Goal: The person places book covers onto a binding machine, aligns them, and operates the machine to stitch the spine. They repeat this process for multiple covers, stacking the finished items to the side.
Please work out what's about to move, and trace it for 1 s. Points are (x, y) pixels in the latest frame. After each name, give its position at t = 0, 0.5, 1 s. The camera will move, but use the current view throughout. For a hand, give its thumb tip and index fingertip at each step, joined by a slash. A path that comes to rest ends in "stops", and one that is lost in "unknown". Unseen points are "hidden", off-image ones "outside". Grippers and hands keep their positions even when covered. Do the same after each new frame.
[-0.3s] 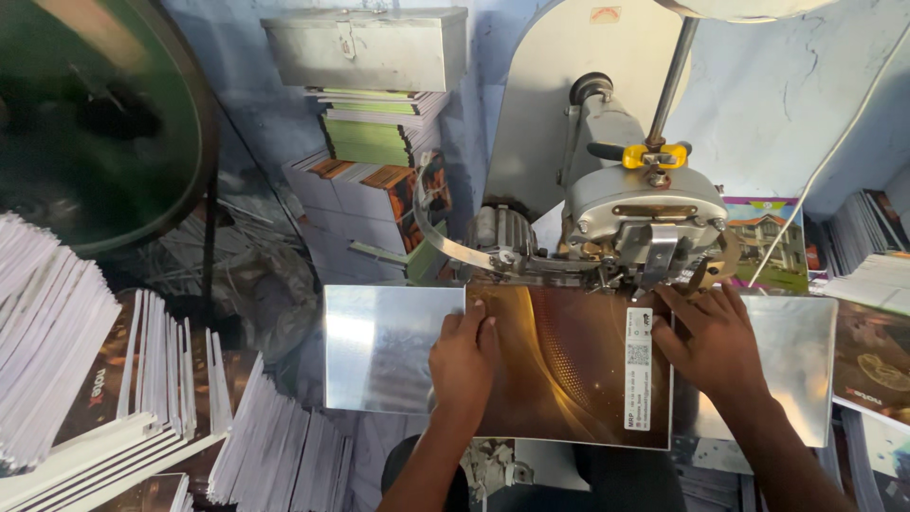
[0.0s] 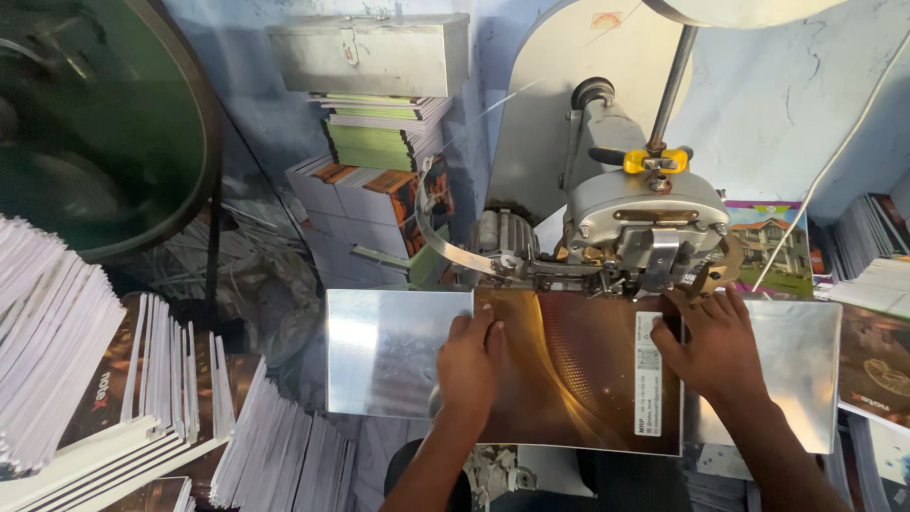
brown and gold notebook: (576, 371) (620, 371) (640, 372)
left hand: (498, 323)/(489, 307) (541, 327)/(532, 311) (560, 330)/(552, 312)
right hand: (657, 326)/(670, 288) (645, 332)/(650, 292) (662, 332)/(670, 288)

